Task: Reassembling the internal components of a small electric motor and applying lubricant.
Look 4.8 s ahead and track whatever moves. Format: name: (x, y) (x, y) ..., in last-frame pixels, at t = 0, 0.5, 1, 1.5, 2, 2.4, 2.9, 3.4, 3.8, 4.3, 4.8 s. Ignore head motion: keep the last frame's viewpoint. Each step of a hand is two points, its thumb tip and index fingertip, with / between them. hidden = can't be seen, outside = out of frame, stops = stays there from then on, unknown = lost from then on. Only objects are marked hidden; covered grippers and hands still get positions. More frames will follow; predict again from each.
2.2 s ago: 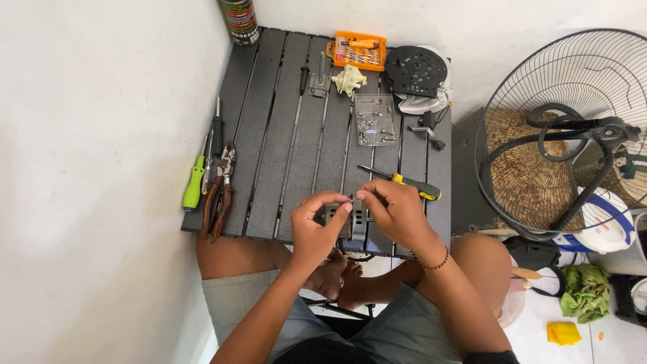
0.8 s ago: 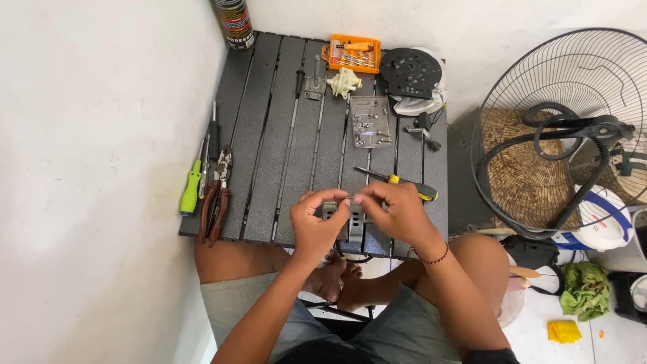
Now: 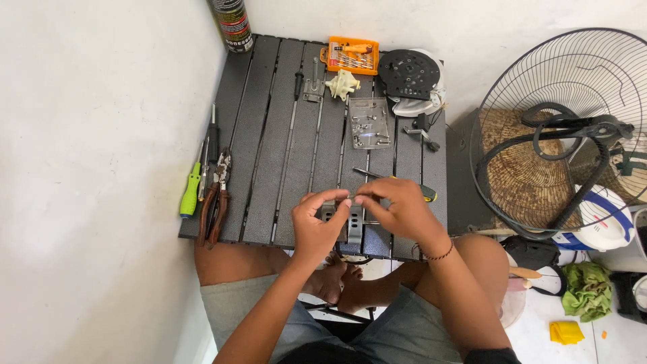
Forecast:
light silver motor end cap: (328, 212) (328, 212) (325, 225) (323, 222) (323, 223) (323, 222) (291, 189) (289, 167) stops
gray motor end cap: (355, 225) (355, 225) (360, 224) (394, 216) (386, 224) hidden hidden hidden (393, 228) (391, 220) (387, 207)
rusty square motor stator: (343, 234) (343, 234) (344, 228) (348, 225) (348, 226) (347, 228) (352, 226) (351, 226) (346, 230) (331, 230) (325, 229)
motor rotor with steel shaft: hidden (373, 223) (371, 225) (373, 218) (373, 224) (410, 222) (398, 223) (386, 225) (377, 226) (372, 221) (367, 205)
left hand: (347, 202)/(347, 190) (348, 256)/(332, 195) (342, 246)/(335, 193) (341, 245)/(332, 193) (341, 245)/(331, 193) (340, 248)/(331, 193) (298, 196)/(287, 163) (290, 160)/(269, 146) (355, 246)/(342, 192) (340, 247)/(323, 203) (332, 250)/(320, 203)
right hand: (358, 197)/(352, 196) (387, 137)/(388, 128) (350, 252)/(347, 195) (386, 240)/(385, 188) (380, 246)/(382, 191) (336, 250)/(336, 196) (344, 247)/(344, 199) (340, 246)/(340, 197) (360, 250)/(362, 193) (380, 242)/(380, 190) (364, 221)/(382, 181)

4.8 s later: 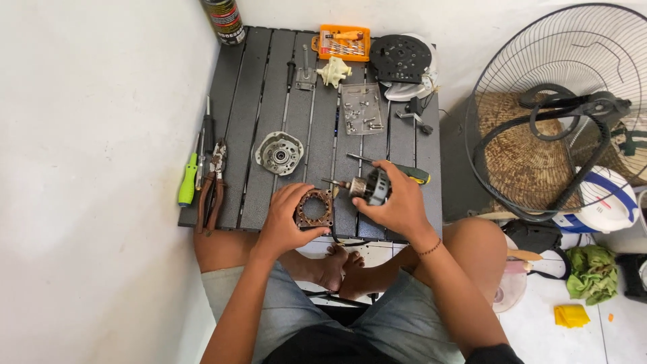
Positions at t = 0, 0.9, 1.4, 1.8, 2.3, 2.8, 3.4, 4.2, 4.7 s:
gray motor end cap: (377, 187) (337, 160) (337, 160) (337, 160) (337, 160) (337, 160) (337, 160) (343, 178) (343, 193)
rusty square motor stator: (314, 208) (320, 218) (378, 232) (480, 214) (424, 142) (410, 145) stops
motor rotor with steel shaft: (358, 187) (322, 165) (322, 165) (322, 165) (322, 165) (322, 165) (322, 165) (326, 180) (323, 196)
left hand: (326, 233)/(313, 187) (332, 242)/(324, 197) (361, 256)/(354, 198) (351, 235)/(350, 209) (353, 237)/(350, 211) (353, 235)/(353, 211) (354, 228)/(352, 210) (303, 188)/(303, 179) (317, 202)/(315, 190)
right hand: (356, 202)/(372, 163) (332, 254)/(331, 192) (375, 255)/(377, 210) (461, 239)/(471, 197) (411, 165)/(424, 124) (398, 169)/(420, 131) (343, 186)/(355, 150) (337, 197)/(339, 154) (330, 210)/(339, 166)

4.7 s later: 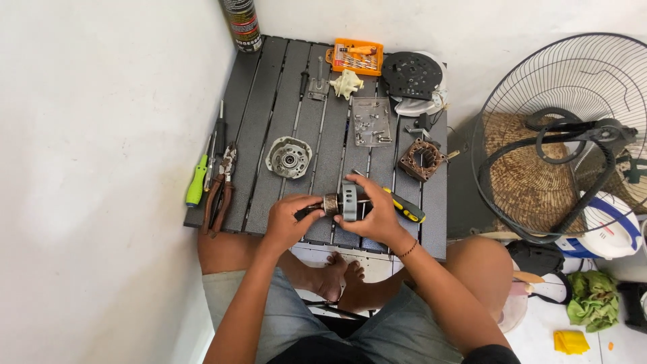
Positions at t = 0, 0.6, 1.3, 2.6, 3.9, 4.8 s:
gray motor end cap: (350, 202) (362, 197) (362, 196) (364, 195) (363, 194) (368, 197)
motor rotor with steel shaft: (331, 204) (343, 201) (343, 197) (349, 196) (347, 196) (347, 204)
left hand: (323, 211)/(322, 199) (298, 208)/(298, 197) (256, 122)/(258, 114) (342, 121)/(345, 115) (330, 125)/(334, 116) (339, 217)/(328, 182)
right hand: (336, 219)/(347, 176) (347, 210)/(360, 178) (345, 207)/(358, 172) (348, 207)/(360, 171) (348, 208)/(360, 172) (354, 215)/(373, 174)

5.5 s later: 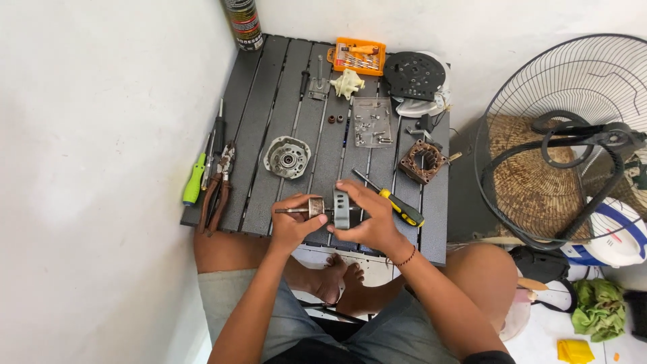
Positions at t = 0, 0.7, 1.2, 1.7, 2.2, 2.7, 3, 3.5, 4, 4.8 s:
gray motor end cap: (343, 209) (339, 208) (331, 218) (348, 198) (352, 196) (350, 198) (348, 197) (346, 198) (344, 198) (338, 194)
motor rotor with steel shaft: (315, 208) (310, 206) (299, 210) (283, 204) (283, 193) (273, 111) (275, 112) (292, 109) (298, 103) (298, 103)
left hand: (327, 214)/(321, 197) (326, 211)/(319, 195) (312, 201)/(312, 209) (290, 193)/(296, 200) (284, 198)/(287, 179) (274, 122)/(277, 97) (264, 118)/(277, 102) (284, 115)/(294, 99) (266, 117)/(271, 90) (329, 180)/(327, 194)
right hand: (325, 226)/(336, 185) (323, 236)/(337, 182) (319, 241)/(325, 190) (342, 217)/(354, 176) (354, 211)/(355, 175) (349, 207)/(353, 176) (350, 205)/(354, 176) (345, 207)/(349, 176) (342, 205)/(345, 173) (339, 197)/(345, 185)

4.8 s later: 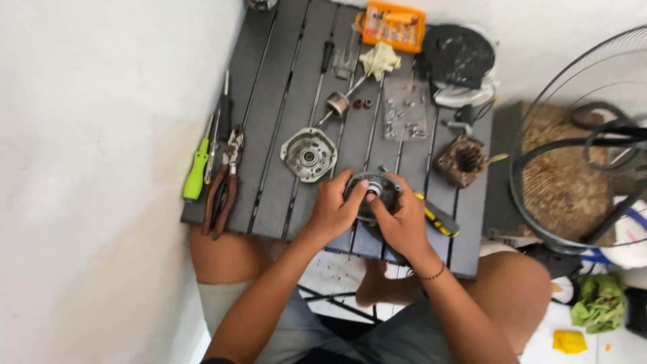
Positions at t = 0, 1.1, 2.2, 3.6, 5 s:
left hand: (363, 179)/(360, 195) (381, 184)/(381, 181) (371, 193)/(378, 191) (373, 192)/(369, 199) (365, 179)/(365, 162)
right hand: (373, 195)/(380, 181) (404, 189)/(395, 180) (386, 187)/(391, 172) (388, 194)/(384, 173) (323, 125)/(322, 101)

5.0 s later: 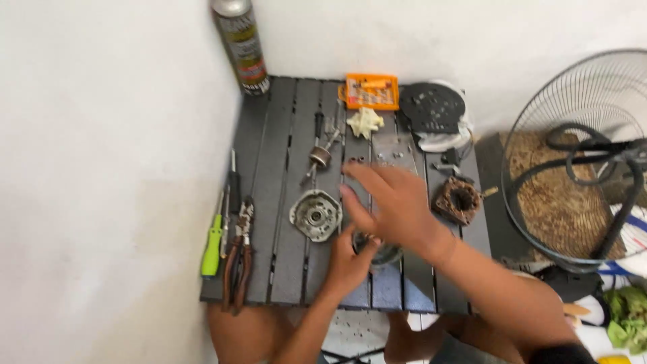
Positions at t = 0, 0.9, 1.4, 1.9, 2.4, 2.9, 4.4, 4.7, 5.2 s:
gray motor end cap: (378, 251) (380, 240) (377, 225) (384, 230) (383, 234) (382, 231) (376, 232) (374, 232) (371, 242)
black and yellow spray can: (242, 45) (290, 39) (422, 340) (401, 323) (396, 316) (396, 312) (395, 316) (399, 317) (410, 321)
left hand: (373, 238)/(372, 222) (376, 250)/(380, 227) (365, 233)/(372, 215) (381, 254)/(391, 237) (379, 258)/(389, 230) (377, 256)/(385, 226) (372, 251)/(384, 228) (370, 244)/(371, 240) (374, 242)/(372, 231)
right hand: (340, 192)/(340, 172) (282, 41)/outside (430, 304)/(472, 252) (380, 277)/(398, 237) (375, 269)/(389, 243) (372, 268)/(393, 232) (373, 269)/(389, 242) (382, 278)/(422, 223) (424, 284)/(434, 242)

